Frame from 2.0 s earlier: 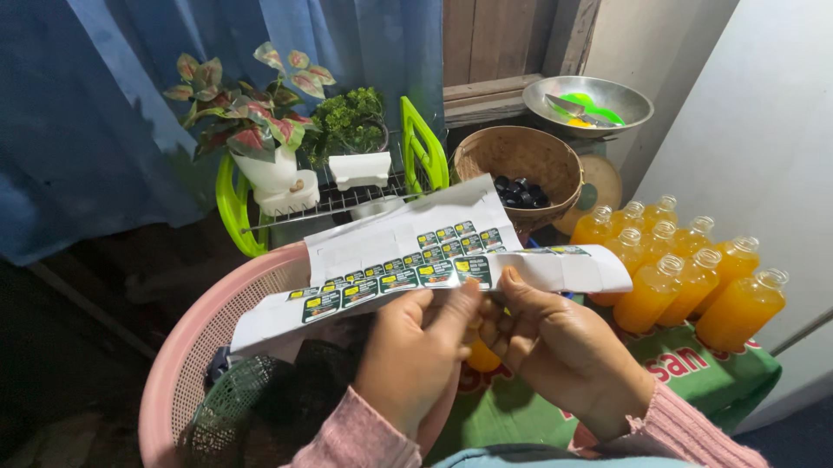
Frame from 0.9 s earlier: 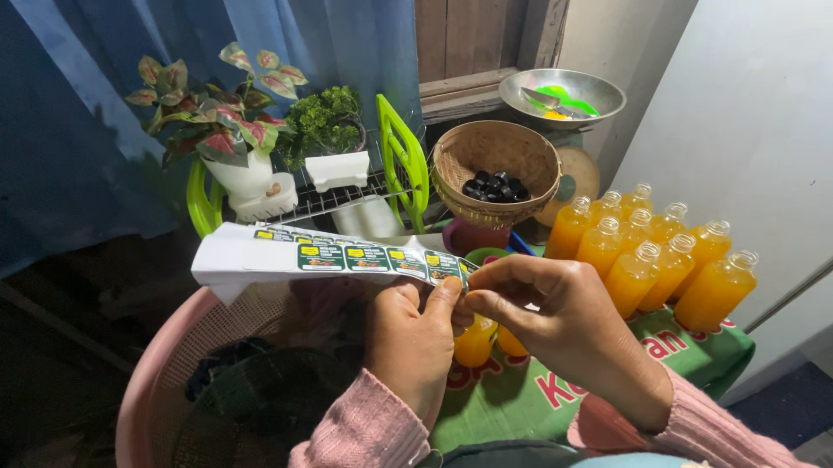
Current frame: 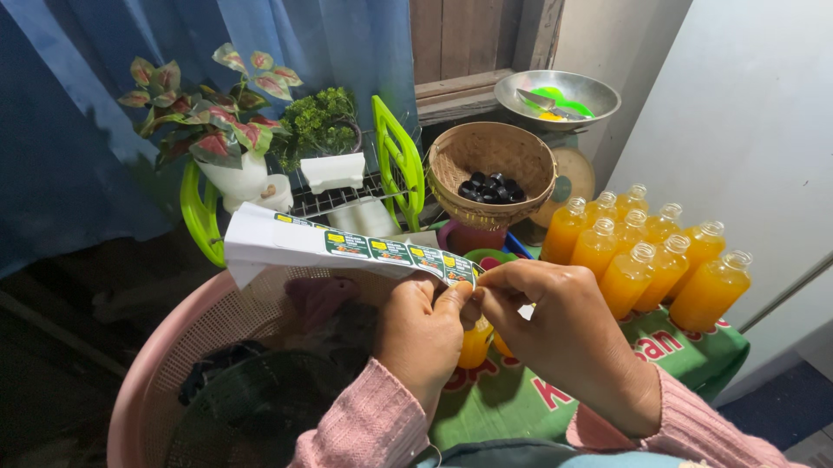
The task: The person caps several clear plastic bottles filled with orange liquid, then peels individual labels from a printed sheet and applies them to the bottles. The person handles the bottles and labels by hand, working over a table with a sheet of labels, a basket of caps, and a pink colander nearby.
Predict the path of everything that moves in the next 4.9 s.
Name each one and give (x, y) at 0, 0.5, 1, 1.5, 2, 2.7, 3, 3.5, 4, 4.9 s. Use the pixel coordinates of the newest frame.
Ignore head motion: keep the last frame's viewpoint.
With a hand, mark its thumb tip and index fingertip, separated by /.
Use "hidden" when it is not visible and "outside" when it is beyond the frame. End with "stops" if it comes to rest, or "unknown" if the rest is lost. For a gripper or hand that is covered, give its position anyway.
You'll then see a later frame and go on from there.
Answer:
white sheet of printed labels: (346, 250) (344, 251) (338, 281) (363, 328) (350, 316) stops
small green and yellow label: (476, 276) (474, 281) (467, 272) (461, 279) (484, 266) (475, 275) (498, 290) (601, 265) (669, 239) (678, 226)
large black-capped bottle of orange liquid: (504, 344) (504, 344) (504, 344) (504, 344) (504, 344) (504, 344) (529, 334) (551, 325) (564, 320) (552, 318)
left hand: (469, 285)/(481, 291) (465, 289)/(477, 292) (389, 313)/(402, 323) (367, 394)/(355, 439) (448, 259)/(480, 280) (420, 257)/(463, 287) (449, 268)/(487, 297) (531, 262)/(550, 277) (557, 289)/(543, 268) (533, 295)/(527, 283)
right hand: (482, 297)/(480, 288) (486, 295)/(481, 287) (505, 267)/(486, 277) (499, 271)/(482, 281) (491, 286)/(487, 271) (508, 278)/(497, 278) (530, 289)/(515, 292) (629, 266)/(612, 270) (704, 241)/(676, 242) (712, 227)/(684, 230)

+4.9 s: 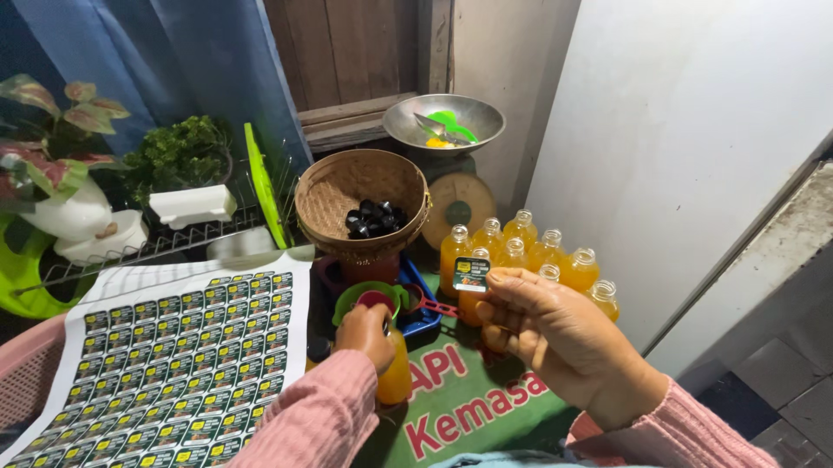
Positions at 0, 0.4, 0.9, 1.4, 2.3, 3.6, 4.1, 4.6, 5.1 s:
small green and yellow label: (471, 274) (473, 238) (441, 223) (462, 229) hidden hidden hidden hidden hidden
large black-capped bottle of orange liquid: (391, 365) (396, 321) (422, 319) (442, 336) (440, 357) (455, 360) (471, 360) stops
left hand: (392, 334)/(389, 320) (387, 279)/(399, 256) (410, 258)/(438, 206) (426, 242)/(441, 191) (440, 312)/(440, 293) (438, 303)/(425, 275) (484, 350)/(433, 289) (464, 317)/(452, 310) (440, 301)/(469, 305)
right hand: (499, 277)/(481, 278) (478, 302)/(479, 249) (434, 406)/(444, 236) (424, 371)/(456, 238) (468, 305)/(468, 266) (466, 295)/(456, 267) (479, 283)/(447, 285) (482, 287)/(447, 288) (491, 288)/(481, 263)

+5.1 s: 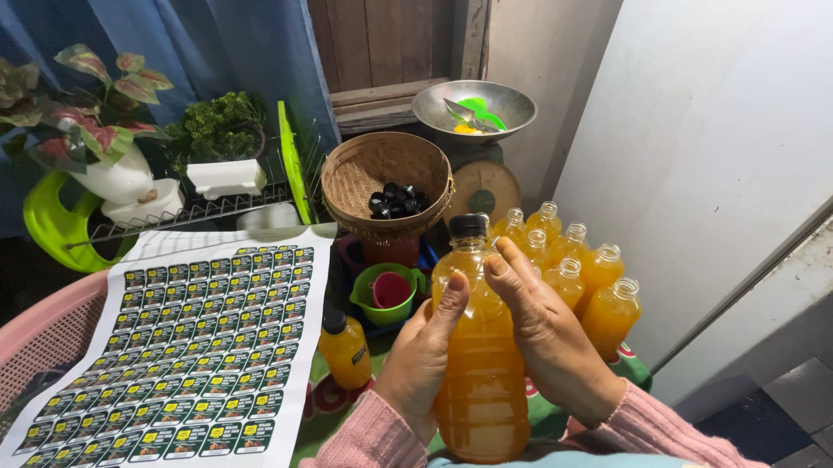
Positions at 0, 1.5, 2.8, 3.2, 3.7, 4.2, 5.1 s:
right hand: (504, 269)/(498, 248) (510, 291)/(529, 319) (508, 293)/(517, 317) (508, 294)/(517, 317) (508, 293)/(516, 316) (508, 294)/(513, 315) (507, 295)/(507, 314)

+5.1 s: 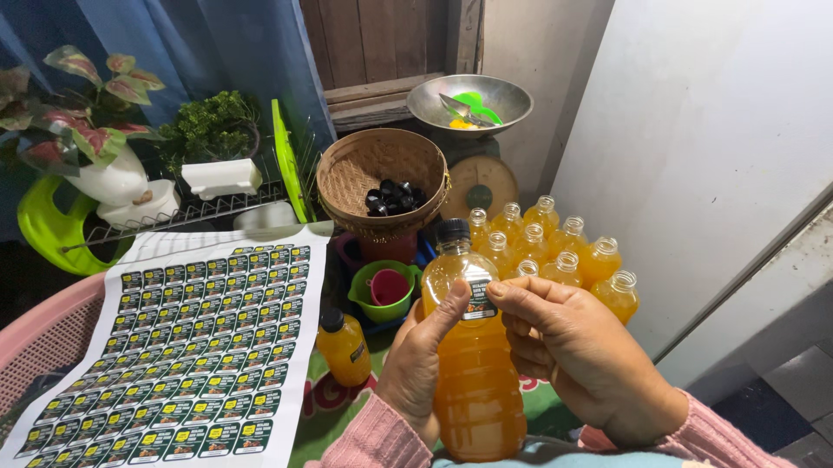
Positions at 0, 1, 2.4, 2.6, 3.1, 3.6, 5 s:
left hand: (454, 284)/(473, 281) (457, 284)/(469, 280) (440, 277)/(472, 273) (451, 283)/(476, 281) (467, 314)/(474, 288) (457, 303)/(474, 286) (449, 279)/(473, 277)
right hand: (501, 290)/(501, 308) (504, 289)/(503, 307) (476, 281)/(462, 274) (488, 276)/(462, 277) (497, 277)/(473, 271) (491, 285)/(464, 267) (495, 283)/(472, 272)

